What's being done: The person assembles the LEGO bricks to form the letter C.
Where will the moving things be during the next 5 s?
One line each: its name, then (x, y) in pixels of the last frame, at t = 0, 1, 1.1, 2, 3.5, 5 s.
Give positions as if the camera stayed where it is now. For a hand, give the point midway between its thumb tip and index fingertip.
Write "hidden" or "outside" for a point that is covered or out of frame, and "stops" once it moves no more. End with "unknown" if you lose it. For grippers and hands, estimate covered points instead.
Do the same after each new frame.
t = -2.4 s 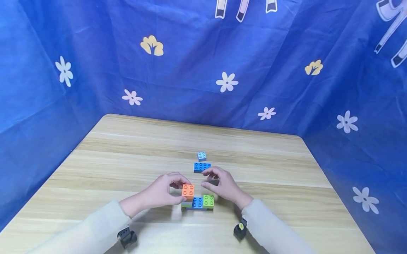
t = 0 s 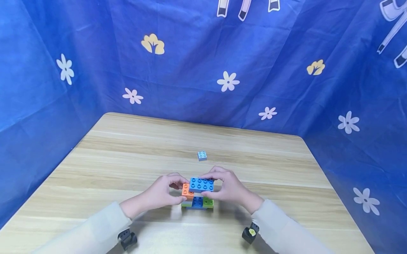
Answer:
light blue 2x2 LEGO brick: (202, 155) (202, 155) (202, 155) (202, 155) (202, 155) (211, 172)
left hand: (177, 194) (178, 193) (180, 192) (185, 190) stops
right hand: (190, 187) (189, 191) (189, 191) (190, 190) (193, 156) (200, 174)

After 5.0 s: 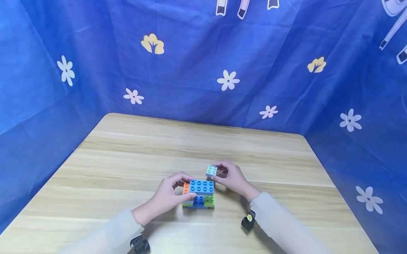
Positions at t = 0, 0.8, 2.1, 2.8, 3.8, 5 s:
light blue 2x2 LEGO brick: (212, 171) (216, 191) stops
left hand: (185, 189) (187, 188) (187, 188) (186, 187) (186, 188) (175, 197)
right hand: (201, 173) (204, 193) stops

